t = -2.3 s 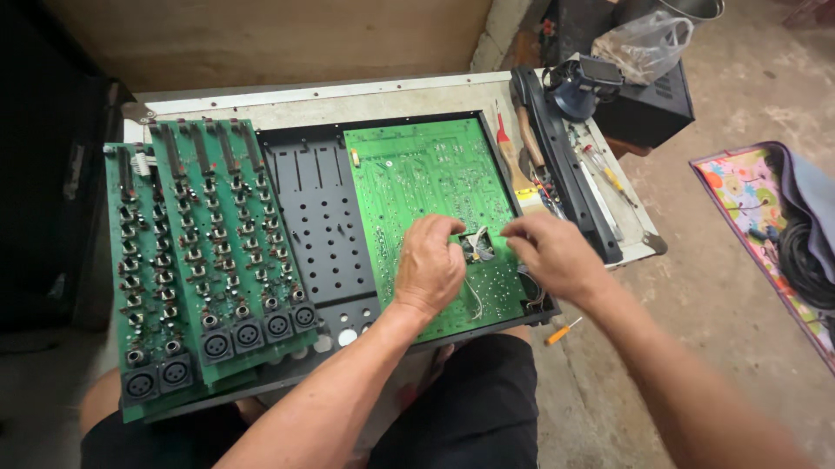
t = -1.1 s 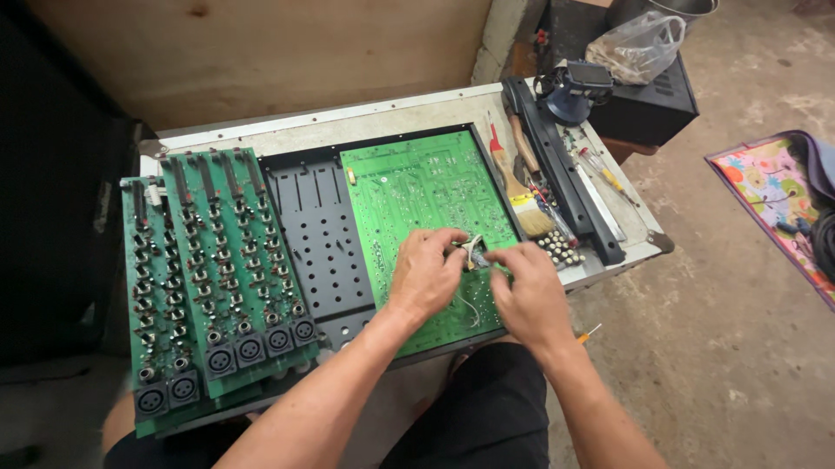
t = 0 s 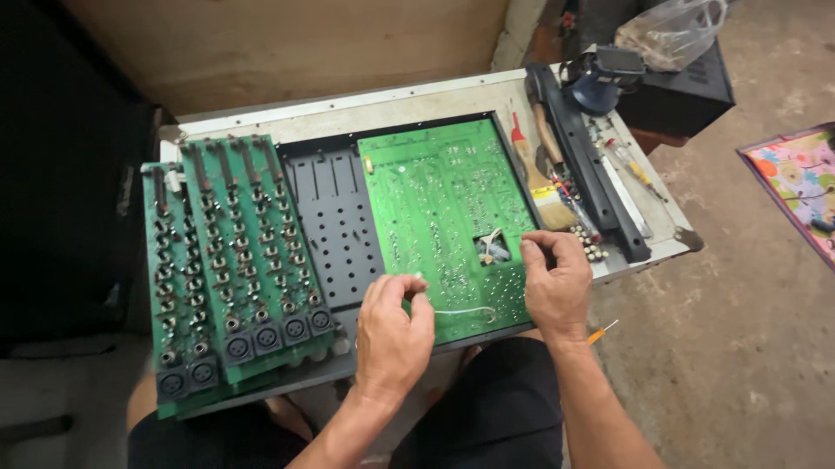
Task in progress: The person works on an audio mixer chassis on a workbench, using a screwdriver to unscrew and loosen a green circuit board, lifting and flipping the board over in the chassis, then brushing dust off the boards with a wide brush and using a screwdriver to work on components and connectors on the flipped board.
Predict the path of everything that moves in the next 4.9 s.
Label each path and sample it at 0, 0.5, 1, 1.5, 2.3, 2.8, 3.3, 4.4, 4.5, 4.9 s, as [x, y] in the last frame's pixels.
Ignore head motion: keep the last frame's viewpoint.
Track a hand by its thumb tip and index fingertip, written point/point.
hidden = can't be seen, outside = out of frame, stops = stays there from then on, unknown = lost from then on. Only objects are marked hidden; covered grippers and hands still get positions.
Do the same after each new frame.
bright green circuit board with square cutout: [450, 224] [450, 224] [453, 227] [457, 225] [456, 224] [457, 222] [442, 211] [431, 209] [430, 209] [444, 201]
left hand: [419, 291]/[418, 280] [397, 277]/[392, 285] [397, 280]/[401, 276] [402, 273]/[402, 266] [422, 245]/[418, 230] [417, 250]/[417, 223] [402, 265]/[402, 232] [395, 265]/[397, 228] [394, 264]/[396, 226] [410, 243]/[403, 210]
right hand: [526, 241]/[529, 238] [543, 273]/[534, 273] [493, 316]/[497, 306] [503, 314]/[511, 293] [545, 308]/[552, 288] [495, 315]/[508, 283] [498, 310]/[510, 289] [543, 328]/[524, 336] [584, 312]/[554, 319] [539, 305]/[536, 291]

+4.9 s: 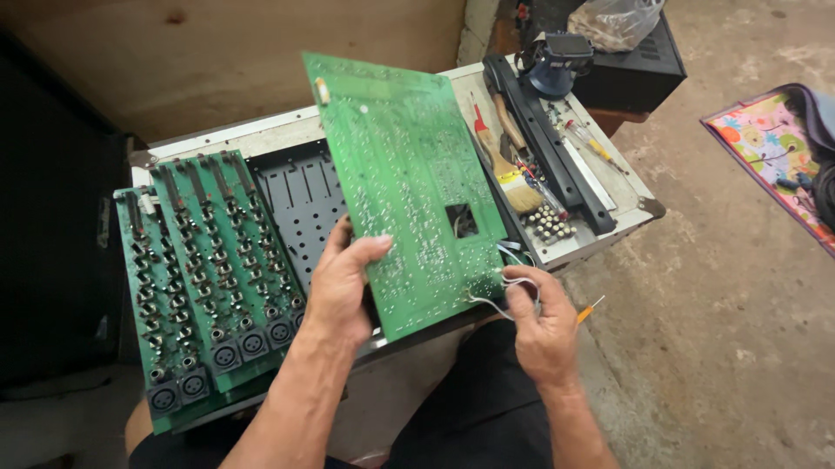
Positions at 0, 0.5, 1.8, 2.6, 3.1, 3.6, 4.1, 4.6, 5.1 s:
bright green circuit board with square cutout: [411, 198] [445, 162] [515, 115] [566, 98] [481, 126] [384, 195] [327, 251] [376, 263] [380, 276]
left hand: [383, 242]/[376, 212] [469, 171]/[443, 159] [581, 103]/[586, 123] [639, 176]/[629, 130] [571, 230]/[561, 203] [315, 309]/[293, 287] [286, 343]/[249, 323] [357, 348]/[336, 329] [358, 364]/[346, 342]
right hand: [516, 289]/[513, 276] [553, 246]/[528, 243] [564, 254]/[581, 217] [554, 271]/[573, 246] [500, 286]/[505, 247] [432, 328]/[431, 278] [389, 370]/[382, 325] [409, 374]/[400, 328] [425, 396]/[411, 348]

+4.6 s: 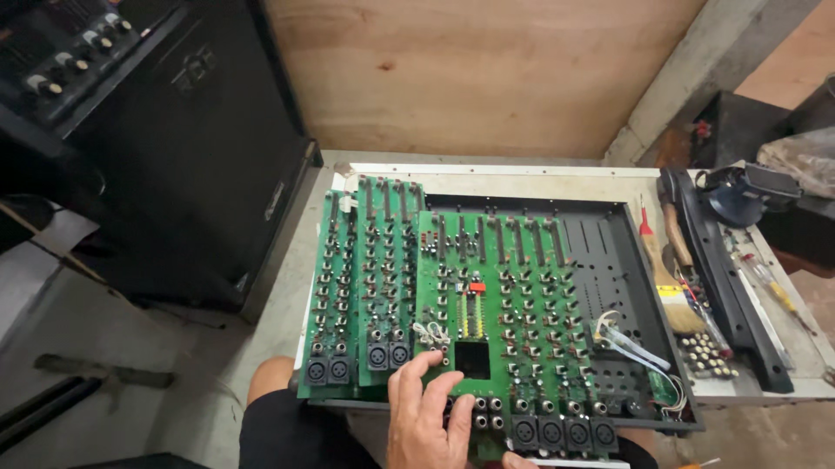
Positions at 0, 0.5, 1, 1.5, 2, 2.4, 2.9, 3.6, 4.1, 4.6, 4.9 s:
bright green circuit board with square cutout: [506, 326] [506, 337] [518, 352] [523, 342] stops
red tester screwdriver with clear handle: hidden hidden hidden hidden hidden hidden [716, 331] [592, 368] [543, 383] outside [750, 458]
left hand: [468, 398]/[456, 373] [464, 415]/[462, 389] [483, 428]/[478, 397] [497, 447]/[482, 401] [656, 382]/[642, 313] [641, 351]/[623, 303] [592, 343]/[577, 307] [503, 366]/[494, 332] [502, 383]/[508, 374] [506, 434]/[524, 438] [510, 449]/[501, 420]
right hand: [497, 447]/[497, 394] outside/[502, 420] outside/[508, 458] outside [693, 343]/[697, 328] [693, 335]/[696, 327] [723, 336]/[745, 324] [634, 386]/[654, 378] [589, 400]/[606, 383] outside/[596, 457] [761, 465]/[754, 451]

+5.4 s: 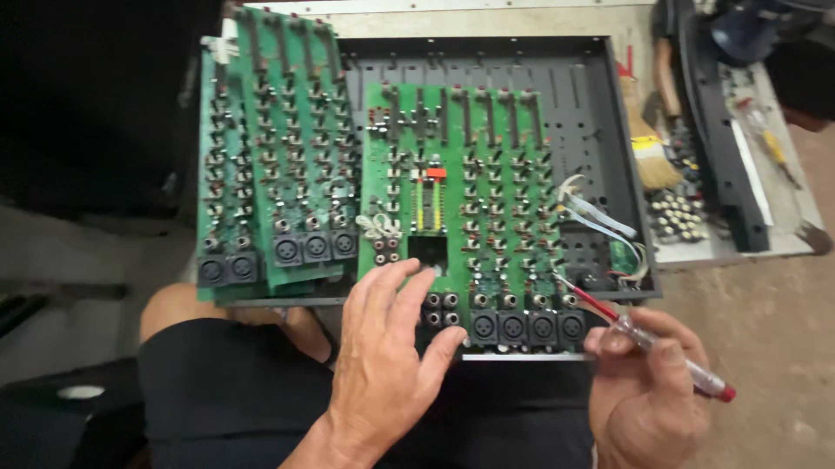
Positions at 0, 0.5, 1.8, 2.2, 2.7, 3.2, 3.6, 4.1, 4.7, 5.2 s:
red tester screwdriver with clear handle: [639, 335] [498, 304] [445, 228] [387, 206] [380, 232] [393, 235] [388, 231] [380, 250] [377, 248] [388, 261]
wide wooden paintbrush with red tip: [641, 130] [641, 130] [647, 113] [739, 58] [633, 170] [576, 236] [703, 227] [479, 222] [520, 220] [472, 231]
left hand: [458, 334]/[429, 272] [521, 304]/[546, 317] [439, 175]/[471, 192] [405, 186]/[417, 204] [393, 224]/[391, 237] [404, 229]/[401, 241] [401, 228]/[397, 239] [391, 249]/[392, 244] [389, 245]/[380, 248] [404, 260]/[407, 265]
right hand: [678, 352]/[644, 326] [508, 359]/[529, 350] [642, 135]/[654, 129] [682, 115]/[718, 78] [593, 163]/[590, 139] [540, 250]/[538, 229] [651, 229]/[651, 215] [452, 237]/[446, 204] [490, 248]/[482, 214] [458, 260]/[448, 235]

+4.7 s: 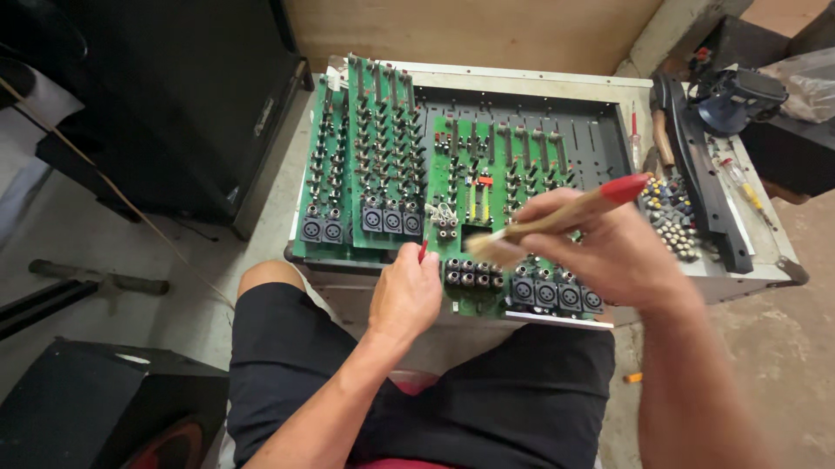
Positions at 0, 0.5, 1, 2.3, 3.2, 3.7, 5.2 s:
red tester screwdriver with clear handle: [421, 257] [430, 269] [431, 274] [430, 344] [433, 335] [432, 304] [488, 287]
wide wooden paintbrush with red tip: [555, 221] [515, 232] [556, 239] [536, 280] [487, 258] [540, 208] [657, 282]
left hand: [434, 253]/[423, 259] [444, 268]/[446, 275] [460, 297]/[450, 280] [439, 260]/[462, 286] [420, 256]/[461, 288] [408, 256]/[455, 286] [510, 318]/[490, 263]
right hand: [528, 246]/[522, 221] [500, 257]/[491, 239] [541, 266]/[535, 251] [507, 287]/[518, 275] [485, 288]/[495, 274] [507, 217]/[513, 194] [630, 298]/[633, 273]

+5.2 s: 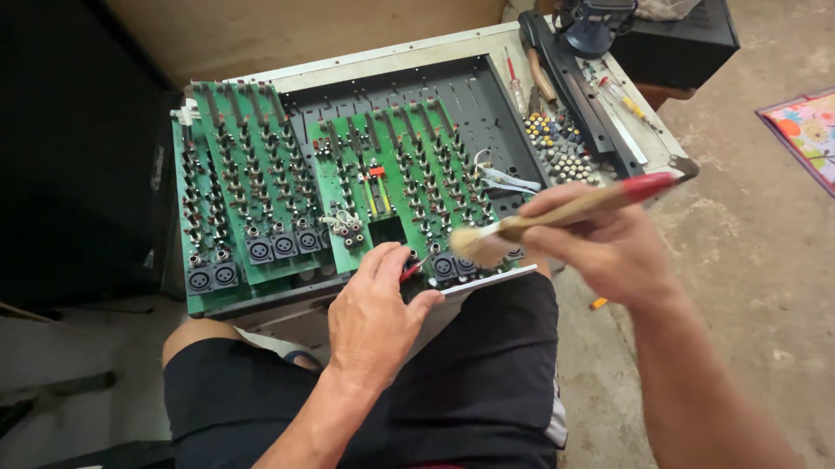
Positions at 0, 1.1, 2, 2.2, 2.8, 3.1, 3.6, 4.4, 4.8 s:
red tester screwdriver with clear handle: [407, 274] [418, 271] [418, 268] [420, 268] [421, 267] [451, 289] [468, 302] stops
wide wooden paintbrush with red tip: [555, 218] [543, 207] [567, 222] [606, 188] [613, 173] [574, 221] [553, 265] [551, 227] [538, 236]
left hand: [437, 296]/[402, 249] [447, 292]/[410, 242] [443, 280]/[414, 248] [444, 280]/[415, 249] [443, 279]/[417, 248] [459, 290]/[446, 262] [470, 308]/[467, 269] stops
right hand: [536, 240]/[532, 216] [536, 223]/[532, 208] [551, 229]/[549, 217] [579, 201]/[576, 183] [586, 186]/[586, 168] [558, 239]/[552, 219] [542, 275]/[528, 249] [518, 246]/[521, 229] [516, 256]/[531, 241]

